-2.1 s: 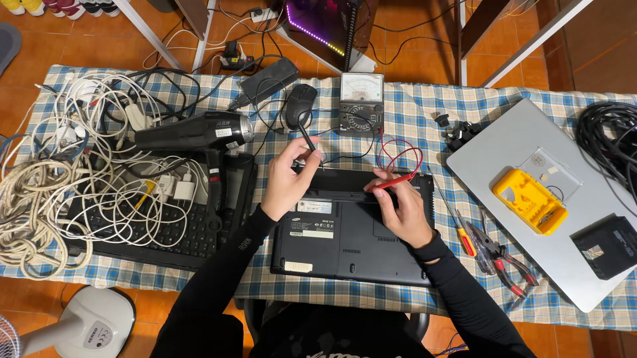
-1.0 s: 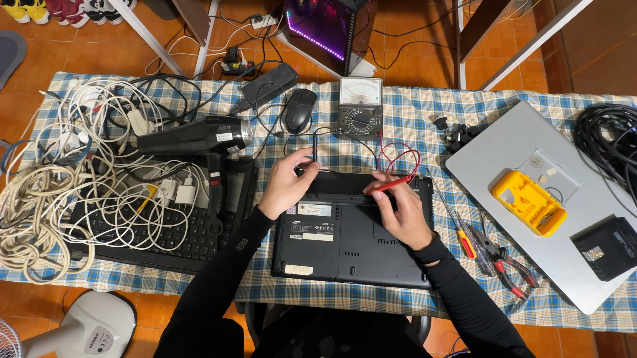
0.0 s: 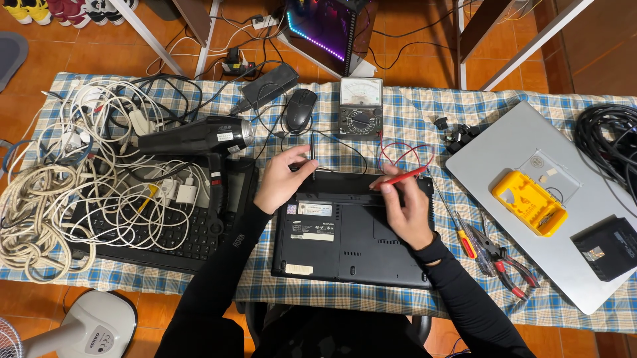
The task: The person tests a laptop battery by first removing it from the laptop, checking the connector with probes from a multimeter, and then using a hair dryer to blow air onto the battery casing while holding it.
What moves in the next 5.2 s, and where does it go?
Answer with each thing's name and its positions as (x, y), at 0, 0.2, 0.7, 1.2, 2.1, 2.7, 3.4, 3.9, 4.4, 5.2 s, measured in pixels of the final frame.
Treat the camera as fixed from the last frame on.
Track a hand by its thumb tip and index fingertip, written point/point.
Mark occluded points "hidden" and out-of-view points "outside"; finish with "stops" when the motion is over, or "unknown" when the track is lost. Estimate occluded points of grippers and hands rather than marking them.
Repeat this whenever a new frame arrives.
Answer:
black laptop battery: (344, 198) (344, 198) (345, 200) (348, 194) (344, 194) (347, 176) (344, 167) stops
red multimeter probe: (403, 176) (417, 142) (401, 136) (405, 141) stops
black multimeter probe: (312, 155) (307, 146) (301, 141) stops
left hand: (315, 163)/(310, 147) (311, 157)/(306, 138) (321, 222)/(329, 192) (325, 209)/(323, 192) (325, 207)/(316, 188) (332, 181)/(341, 173) (326, 165)/(329, 163) (322, 167)/(327, 169) (324, 168)/(329, 170) (325, 172)/(325, 151)
right hand: (385, 184)/(386, 165) (406, 163)/(408, 144) (408, 158)/(407, 147) (377, 185)/(372, 173) (360, 206)/(365, 186) (375, 187)/(370, 179) (379, 182)/(377, 175) (382, 182)/(379, 177) (381, 183)/(380, 175) (374, 187)/(376, 172)

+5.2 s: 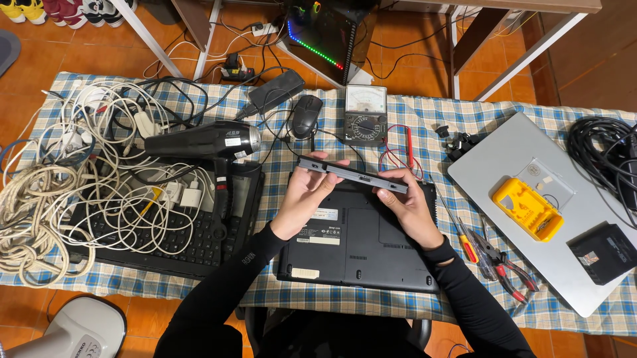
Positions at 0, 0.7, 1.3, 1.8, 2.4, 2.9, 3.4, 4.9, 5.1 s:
left hand: (333, 176)/(331, 156) (335, 179)/(331, 160) (336, 179)/(329, 162) (341, 191)/(332, 154) (339, 190)/(337, 165) (336, 185)/(331, 174) (338, 189)/(333, 175) (335, 187)/(331, 175) (332, 182)/(329, 173)
right hand: (378, 193)/(380, 178) (379, 193)/(380, 178) (379, 194)/(381, 177) (376, 198)/(381, 180) (379, 198)/(388, 183) (386, 194)/(396, 179) (388, 192)/(398, 179) (386, 193)/(398, 176) (381, 194)/(391, 177)

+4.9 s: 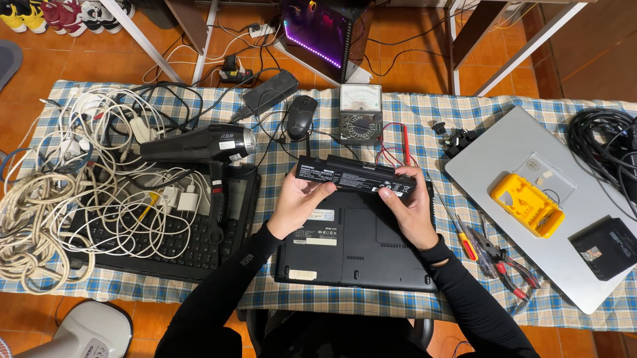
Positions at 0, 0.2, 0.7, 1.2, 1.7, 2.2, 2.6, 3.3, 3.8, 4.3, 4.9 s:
black laptop battery: (355, 176) (352, 175) (349, 177) (347, 177) (344, 180) (346, 177) (347, 176) (348, 182) stops
left hand: (331, 187)/(328, 174) (328, 181)/(325, 172) (325, 179)/(319, 160) (325, 179)/(319, 152) (335, 194)/(325, 146) (340, 194)/(332, 152) (348, 203)/(347, 174) (350, 209)/(338, 158) (348, 208)/(334, 151) (344, 206)/(335, 153) (342, 206)/(339, 158)
right hand: (383, 191)/(395, 173) (378, 192)/(388, 175) (375, 195)/(381, 178) (372, 196)/(378, 180) (372, 202)/(375, 179) (354, 214)/(363, 177) (356, 212)/(367, 177) (359, 220)/(368, 182) stops

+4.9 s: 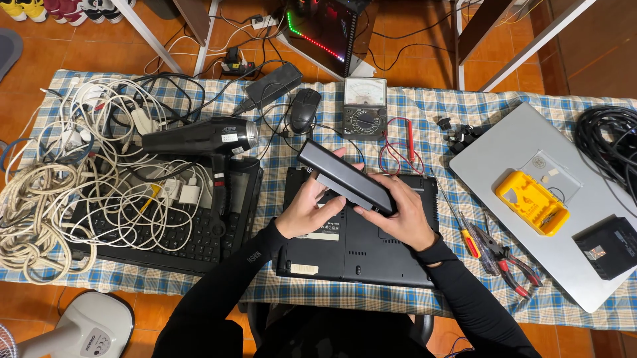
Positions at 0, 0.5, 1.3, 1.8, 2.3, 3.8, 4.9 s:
black laptop battery: (346, 178) (353, 175) (334, 196) (350, 204) (357, 211) stops
red multimeter probe: (410, 140) (410, 140) (410, 140) (410, 140) (410, 140) (383, 168) (385, 185)
black multimeter probe: (311, 133) (311, 133) (311, 133) (311, 133) (311, 133) (352, 155) (361, 178)
left hand: (344, 200)/(342, 151) (345, 183)/(344, 180) (320, 210)/(329, 199) (330, 222)/(311, 193) (322, 169)/(310, 166) (359, 168)/(347, 161) (365, 194)/(355, 182)
right hand: (357, 211)/(372, 174) (394, 175)/(382, 196) (368, 218)/(370, 181) (384, 223)/(390, 190) (427, 147)/(432, 146) (375, 174)/(380, 171) (375, 196)/(382, 189)

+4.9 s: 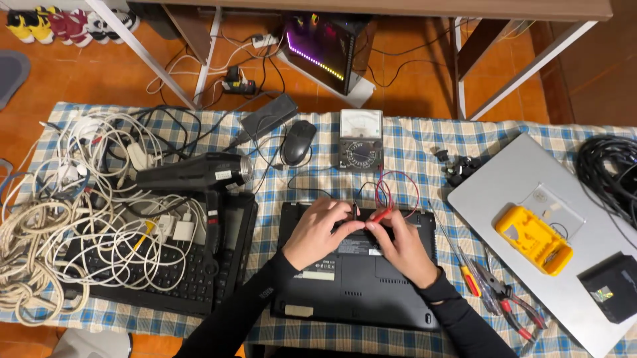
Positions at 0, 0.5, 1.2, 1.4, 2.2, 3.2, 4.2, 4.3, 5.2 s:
black laptop battery: (353, 242) (353, 242) (353, 242) (353, 242) (353, 221) (346, 199) stops
red multimeter probe: (380, 216) (393, 209) (414, 168) (406, 170) (411, 158) stops
black multimeter probe: (354, 212) (358, 216) (306, 161) (299, 159) (296, 168) stops
left hand: (359, 227)/(350, 213) (361, 231)/(356, 217) (302, 174)/(301, 156) (298, 174)/(288, 148) (305, 194)/(328, 189) (334, 204)/(333, 199) (340, 214)/(339, 206) (342, 215)/(343, 208) (340, 216)/(333, 198)
right hand: (371, 227)/(377, 219) (386, 216)/(387, 203) (435, 177)/(435, 169) (421, 185)/(422, 176) (364, 243)/(374, 211) (376, 219)/(377, 212) (376, 221)/(378, 210) (377, 220)/(380, 206) (381, 216)/(383, 202)

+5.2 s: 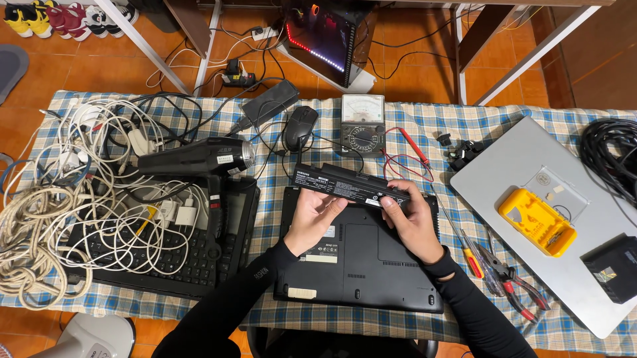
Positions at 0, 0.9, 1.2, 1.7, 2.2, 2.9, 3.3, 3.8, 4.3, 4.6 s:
black laptop battery: (350, 187) (344, 189) (347, 189) (346, 189) (346, 196) (363, 175) (379, 157) stops
left hand: (344, 201)/(336, 184) (342, 203)/(336, 182) (342, 202)/(333, 183) (342, 203)/(333, 181) (343, 204)/(331, 173) (310, 201)/(288, 186) (327, 236)/(314, 216) (338, 247)/(327, 225) (343, 251)/(332, 229) (346, 254)/(338, 232)
right hand: (384, 202)/(386, 188) (373, 216)/(381, 190) (374, 214)/(382, 189) (373, 213)/(383, 190) (375, 211)/(385, 192) (381, 203)/(386, 204) (395, 190)/(397, 204) stops

